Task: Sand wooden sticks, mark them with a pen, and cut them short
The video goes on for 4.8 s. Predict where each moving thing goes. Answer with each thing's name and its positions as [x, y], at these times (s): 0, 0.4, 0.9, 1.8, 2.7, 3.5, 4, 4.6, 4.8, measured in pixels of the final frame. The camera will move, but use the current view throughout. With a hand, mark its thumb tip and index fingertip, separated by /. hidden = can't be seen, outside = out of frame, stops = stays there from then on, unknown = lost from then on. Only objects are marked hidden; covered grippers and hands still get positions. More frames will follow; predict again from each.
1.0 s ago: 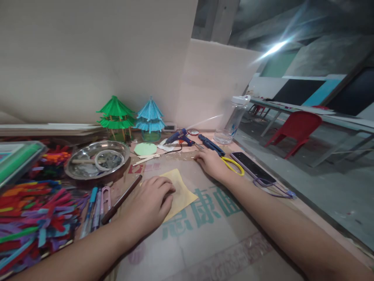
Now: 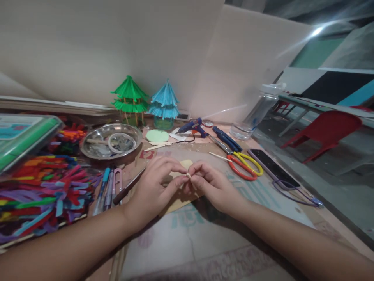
yellow sandpaper sheet: [180, 194] [180, 194] [187, 189] [190, 212] [198, 222] [198, 221] [197, 218] stops
short wooden stick: [189, 176] [190, 178] [206, 166] [203, 171] [197, 168] [200, 167] [201, 164] [197, 169] [196, 168]
left hand: [184, 175]/[185, 175] [184, 174]/[185, 178] [184, 178]/[184, 181] [185, 196]/[189, 189] [194, 209]/[190, 197] [194, 209]/[190, 195] [190, 199]/[186, 184] stops
right hand: [188, 176]/[188, 179] [187, 179]/[189, 178] [204, 159]/[203, 172] [198, 165]/[202, 176] [192, 168]/[193, 176] [195, 165]/[197, 175] [195, 165]/[196, 171] [190, 169]/[192, 177] [189, 170]/[191, 178]

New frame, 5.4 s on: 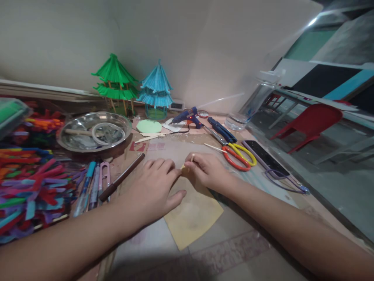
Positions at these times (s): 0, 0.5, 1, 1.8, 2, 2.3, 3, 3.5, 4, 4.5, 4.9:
yellow sandpaper sheet: [191, 211] [191, 211] [191, 210] [187, 208] [187, 208] [187, 208] [187, 208] [187, 194] [186, 192] [188, 197] [190, 200]
short wooden stick: [191, 162] [191, 161] [191, 160] [190, 161] [190, 161] [192, 160] [195, 162] [202, 150] [223, 137] [199, 157] [198, 162]
left hand: [181, 191]/[177, 178] [182, 192]/[177, 179] [182, 192]/[177, 178] [179, 169]/[179, 168] [180, 169]/[179, 169] [181, 170]/[181, 173] [188, 181]/[186, 182] [178, 187]/[181, 178] [173, 180]/[180, 176] [183, 197]/[184, 187] [184, 197]/[187, 184]
right hand: [183, 163]/[185, 171] [182, 162]/[185, 170] [184, 160]/[189, 168] [192, 158]/[188, 162] [192, 159]/[188, 162] [193, 154]/[191, 162] [192, 156]/[189, 168] [193, 147]/[198, 151] [217, 130]/[214, 145] [194, 154]/[197, 162] [192, 159]/[195, 169]

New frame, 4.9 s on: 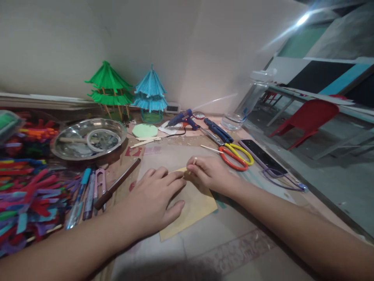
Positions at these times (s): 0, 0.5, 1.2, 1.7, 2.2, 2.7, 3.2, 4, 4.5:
yellow sandpaper sheet: [187, 205] [187, 205] [187, 203] [187, 202] [187, 202] [187, 203] [187, 204] [178, 213] [178, 213]
short wooden stick: [193, 165] [194, 166] [195, 161] [194, 162] [191, 162] [190, 166] [196, 158] [181, 191] [180, 184]
left hand: [181, 201]/[184, 188] [182, 202]/[184, 188] [183, 202]/[184, 188] [182, 202]/[184, 188] [181, 203]/[184, 189] [182, 202]/[184, 189] [182, 195]/[184, 185] [183, 181]/[177, 185] [183, 183]/[180, 184]
right hand: [187, 163]/[191, 172] [187, 162]/[191, 171] [187, 164]/[191, 173] [186, 165]/[191, 174] [185, 166]/[189, 175] [185, 166]/[189, 176] [190, 155]/[194, 162] [175, 193]/[179, 196] [179, 184]/[177, 188]

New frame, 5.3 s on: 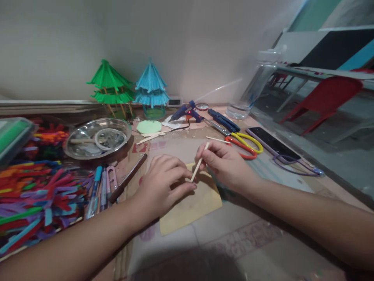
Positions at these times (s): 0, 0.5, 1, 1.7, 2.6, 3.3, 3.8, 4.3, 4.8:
short wooden stick: [200, 162] [203, 161] [203, 155] [201, 155] [202, 156] [200, 167] [201, 153] [197, 163] [189, 183]
left hand: [197, 184]/[190, 182] [198, 184]/[196, 184] [189, 186]/[195, 180] [190, 187]/[195, 181] [189, 187]/[194, 181] [190, 187]/[194, 180] [190, 184]/[193, 178] [189, 172]/[188, 176] [188, 172]/[187, 173]
right hand: [201, 150]/[198, 158] [205, 147]/[200, 158] [197, 156]/[202, 162] [195, 159]/[198, 166] [195, 161]/[197, 168] [194, 161]/[196, 168] [196, 149]/[201, 155] [197, 160]/[198, 164] [187, 183]/[189, 184]

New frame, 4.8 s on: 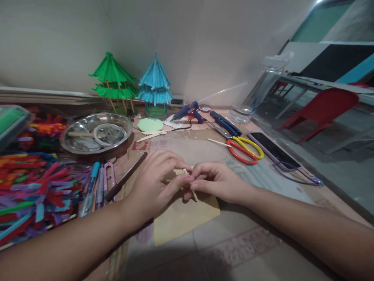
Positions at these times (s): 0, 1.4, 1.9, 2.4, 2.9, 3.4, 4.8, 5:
short wooden stick: [219, 143] hidden [210, 141] [198, 153] [198, 153] [203, 157] [198, 161] [200, 161]
left hand: [191, 173]/[189, 175] [182, 192]/[187, 188] [183, 187]/[189, 185] [182, 189]/[189, 184] [187, 188]/[190, 185] [187, 191]/[190, 182] [192, 175]/[191, 179] [190, 176]/[191, 179]
right hand: [190, 185]/[190, 186] [173, 135]/[168, 134] [212, 142]/[211, 146] [197, 144]/[194, 152] [195, 142]/[197, 151] [202, 143]/[203, 154] [198, 157]/[198, 162] [197, 158]/[195, 162]

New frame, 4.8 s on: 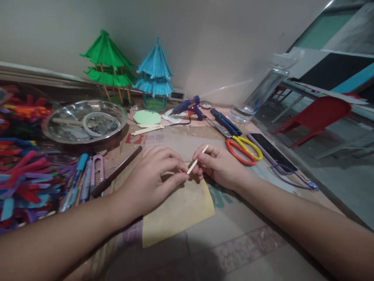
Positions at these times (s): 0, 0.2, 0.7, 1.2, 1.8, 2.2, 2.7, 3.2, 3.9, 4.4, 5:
short wooden stick: [197, 159] [198, 159] [197, 161] [202, 157] [205, 155] [202, 155] [203, 165] [199, 158] [197, 160] stops
left hand: [189, 174]/[187, 178] [187, 175]/[187, 178] [189, 176]/[190, 179] [187, 174]/[188, 178] [182, 180]/[186, 178] [184, 181]/[189, 179] [188, 191]/[187, 182] [186, 192]/[186, 183] stops
right hand: [197, 155]/[196, 160] [196, 156]/[193, 159] [192, 163]/[189, 166] [196, 160]/[191, 158] [201, 145]/[197, 161] [196, 153]/[197, 162] [193, 163]/[193, 172] [191, 160]/[192, 170] [189, 164]/[190, 175] stops

